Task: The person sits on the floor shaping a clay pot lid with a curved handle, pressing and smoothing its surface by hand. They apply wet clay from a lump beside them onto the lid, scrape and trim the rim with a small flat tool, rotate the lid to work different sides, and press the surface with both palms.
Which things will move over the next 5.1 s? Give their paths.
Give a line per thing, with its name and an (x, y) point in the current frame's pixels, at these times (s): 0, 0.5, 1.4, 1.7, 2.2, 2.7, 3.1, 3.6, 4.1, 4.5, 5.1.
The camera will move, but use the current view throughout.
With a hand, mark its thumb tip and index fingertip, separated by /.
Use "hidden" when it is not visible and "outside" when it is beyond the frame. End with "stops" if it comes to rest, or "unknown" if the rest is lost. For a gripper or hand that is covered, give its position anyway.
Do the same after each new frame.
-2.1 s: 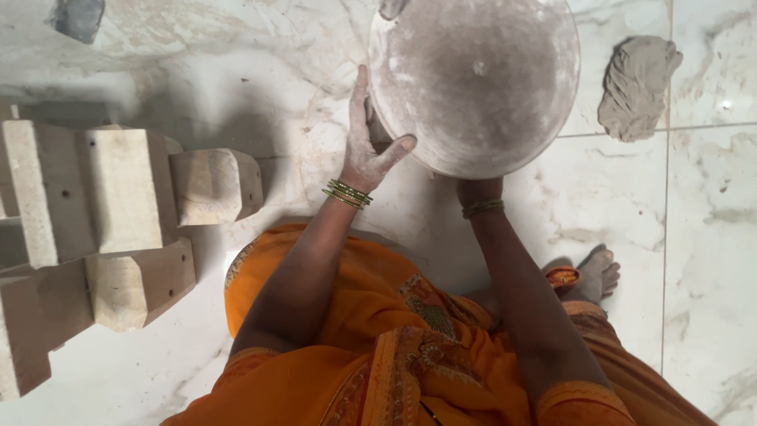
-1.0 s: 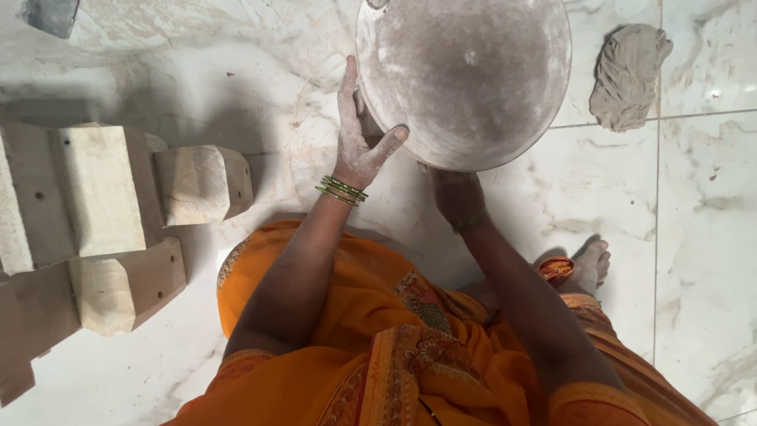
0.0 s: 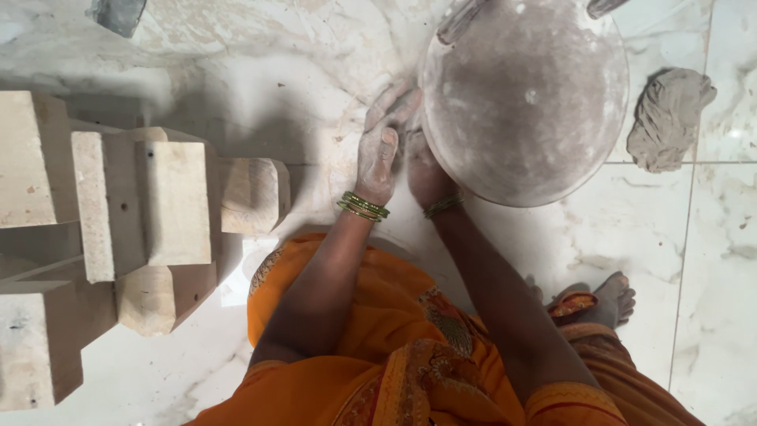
small round wooden chair with curved backrest: (528, 96) (528, 96) (528, 96) (528, 96) (528, 96) (528, 96) (501, 82) (483, 101) (479, 133) stops
left hand: (392, 132)/(417, 92) (390, 135)/(421, 96) (382, 132)/(398, 82) (380, 127)/(396, 77) (372, 124)/(397, 80) (372, 125)/(394, 83) (433, 142)/(415, 111) (397, 118)/(370, 105) (340, 152)/(319, 115) (353, 186)/(356, 166) (336, 180)/(324, 177)
right hand: (417, 140)/(422, 122) (406, 147)/(410, 125) (403, 137)/(417, 112) (476, 166)/(482, 141) (470, 164)/(477, 142) (436, 148)/(440, 128) (457, 191)/(457, 184) (468, 165)/(471, 163) (470, 155)/(478, 146) (380, 161)/(385, 147) (382, 166)/(387, 152)

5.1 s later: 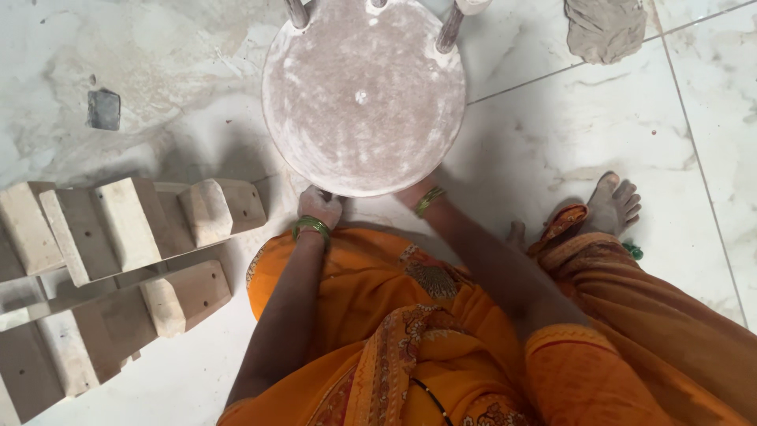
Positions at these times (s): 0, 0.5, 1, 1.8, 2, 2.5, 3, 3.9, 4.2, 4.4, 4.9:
small round wooden chair with curved backrest: (362, 97) (362, 97) (362, 97) (362, 97) (362, 97) (362, 97) (362, 97) (362, 97) (362, 97) (362, 97) (370, 84)
small flat scraping tool: hidden hidden hidden hidden hidden hidden hidden (549, 74) (597, 86) (583, 93) (566, 107)
left hand: (340, 188)/(330, 189) (336, 186)/(327, 190) (337, 185)/(329, 190) (343, 183)/(332, 185) (346, 179)/(339, 181) (350, 174)/(347, 169) (351, 172)/(347, 168) (338, 161)/(341, 153) (328, 159)/(331, 153) (321, 158)/(324, 145) (370, 93)/(380, 91)
right hand: (374, 161)/(376, 146) (393, 125)/(395, 105) (422, 139)/(431, 123) (374, 155)/(379, 139) (351, 183)/(352, 173) (379, 179)/(382, 162) (393, 144)/(400, 116) (557, 90)/(564, 90) (614, 96)/(605, 87) (593, 101)/(581, 85) (572, 127)/(563, 103)

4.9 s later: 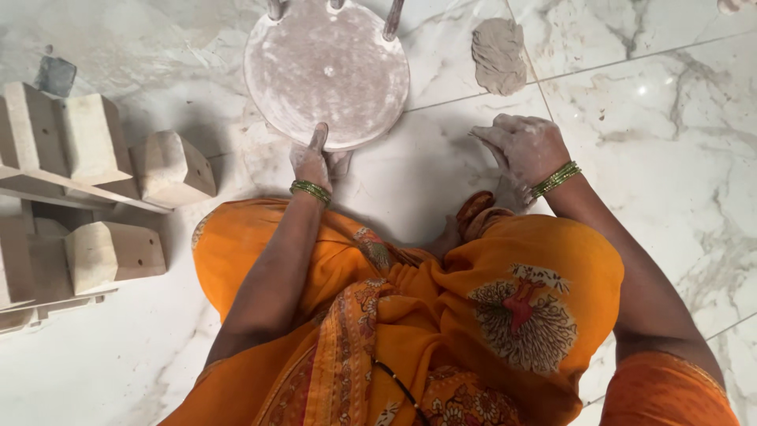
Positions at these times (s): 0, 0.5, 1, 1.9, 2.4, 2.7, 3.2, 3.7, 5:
small round wooden chair with curved backrest: (328, 71) (327, 84) (318, 96) (315, 118) (310, 127) (306, 131) (312, 131) (291, 137) (354, 131)
small flat scraping tool: (478, 135) (490, 164) (469, 181) hidden hidden hidden hidden hidden hidden
left hand: (322, 115)/(330, 118) (328, 116)/(314, 122) (308, 139)/(311, 140) (300, 188)/(298, 191) (286, 207)/(290, 207) (283, 215)/(291, 221) (297, 220)/(304, 224) (233, 200)/(222, 175) (323, 146)/(285, 117)
right hand: (483, 150)/(475, 132) (505, 171)/(491, 161) (479, 186)/(470, 179) (494, 209)/(491, 208) (484, 215)/(497, 229) (491, 255)/(503, 274) (490, 281)/(497, 295) (509, 251)/(511, 256) (378, 178)/(369, 166)

